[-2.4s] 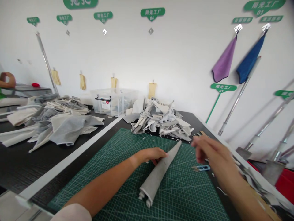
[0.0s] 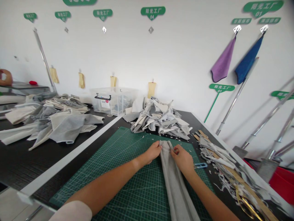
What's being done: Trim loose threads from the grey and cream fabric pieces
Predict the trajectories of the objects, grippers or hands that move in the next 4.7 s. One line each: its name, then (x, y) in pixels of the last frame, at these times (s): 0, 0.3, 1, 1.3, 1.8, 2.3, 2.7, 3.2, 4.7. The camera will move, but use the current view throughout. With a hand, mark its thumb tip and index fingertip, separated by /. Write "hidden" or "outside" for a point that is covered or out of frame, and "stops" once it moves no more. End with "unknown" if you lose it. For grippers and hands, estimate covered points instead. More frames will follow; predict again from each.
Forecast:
long grey fabric piece: (175, 183) (171, 183) (173, 184) (173, 184) (166, 186) (167, 191) (164, 192) (164, 190) (161, 197)
left hand: (163, 146)/(165, 147) (161, 146)/(159, 148) (158, 147)/(159, 145) (162, 149)/(161, 147) (154, 148)/(157, 143) (159, 156)/(160, 150) (148, 146)/(148, 146) (150, 145)/(151, 144) (151, 146)/(149, 152)
right hand: (173, 150)/(175, 152) (175, 150)/(175, 153) (179, 146)/(178, 155) (176, 147)/(177, 150) (179, 147)/(176, 154) (176, 151)/(178, 154) (175, 152)/(178, 154) (175, 152)/(178, 154) (179, 155)/(180, 158)

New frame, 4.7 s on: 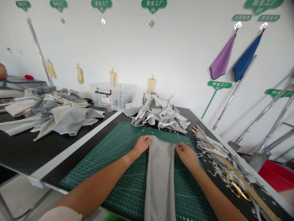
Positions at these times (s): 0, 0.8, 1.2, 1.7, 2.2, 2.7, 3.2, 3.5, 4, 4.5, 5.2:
long grey fabric piece: (160, 181) (156, 179) (156, 178) (156, 169) (155, 177) stops
blue thread snips: (199, 155) (192, 153) (183, 145) (172, 140) (162, 135) (162, 137) (161, 137) (161, 137) (161, 137) (160, 136) (158, 138)
left hand: (151, 137)/(150, 143) (152, 138)/(150, 143) (152, 138)/(149, 142) (153, 134)/(152, 136) (155, 136)/(155, 137) (157, 137)/(157, 140) (154, 136)/(154, 137) stops
right hand: (177, 146)/(178, 148) (200, 158)/(196, 155) (183, 146)/(184, 150) unknown

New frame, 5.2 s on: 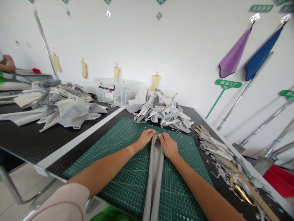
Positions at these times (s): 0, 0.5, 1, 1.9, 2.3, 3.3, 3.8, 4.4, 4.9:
left hand: (156, 132)/(156, 135) (156, 132)/(157, 134) (156, 132)/(158, 134) (156, 134)/(157, 136) (156, 134)/(157, 136) (155, 133)/(157, 135) (156, 133)/(157, 136) (157, 134)/(158, 135) (151, 136)/(154, 135)

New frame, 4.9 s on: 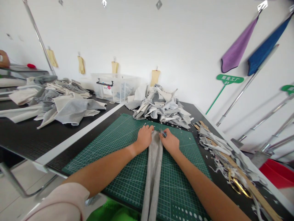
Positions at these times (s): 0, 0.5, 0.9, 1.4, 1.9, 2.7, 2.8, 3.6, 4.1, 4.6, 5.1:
long grey fabric piece: (154, 174) (155, 174) (156, 174) (160, 172) (162, 178) stops
blue thread snips: (163, 133) (165, 134) (170, 135) (176, 133) (176, 133) (178, 134) (178, 134) (180, 133) (180, 133) (177, 133) (179, 134)
left hand: (150, 132)/(153, 131) (154, 134)/(158, 135) (154, 134)/(156, 134) (165, 133)/(167, 129) (171, 138)/(169, 138) (170, 136)/(169, 135) (170, 136)/(168, 137) (171, 136)/(168, 139) stops
right hand: (161, 134)/(164, 134) (165, 135)/(166, 134) (168, 137)/(171, 137) (173, 135)/(177, 140) (172, 134)/(175, 138) (172, 135)/(173, 137) (172, 135)/(173, 137) stops

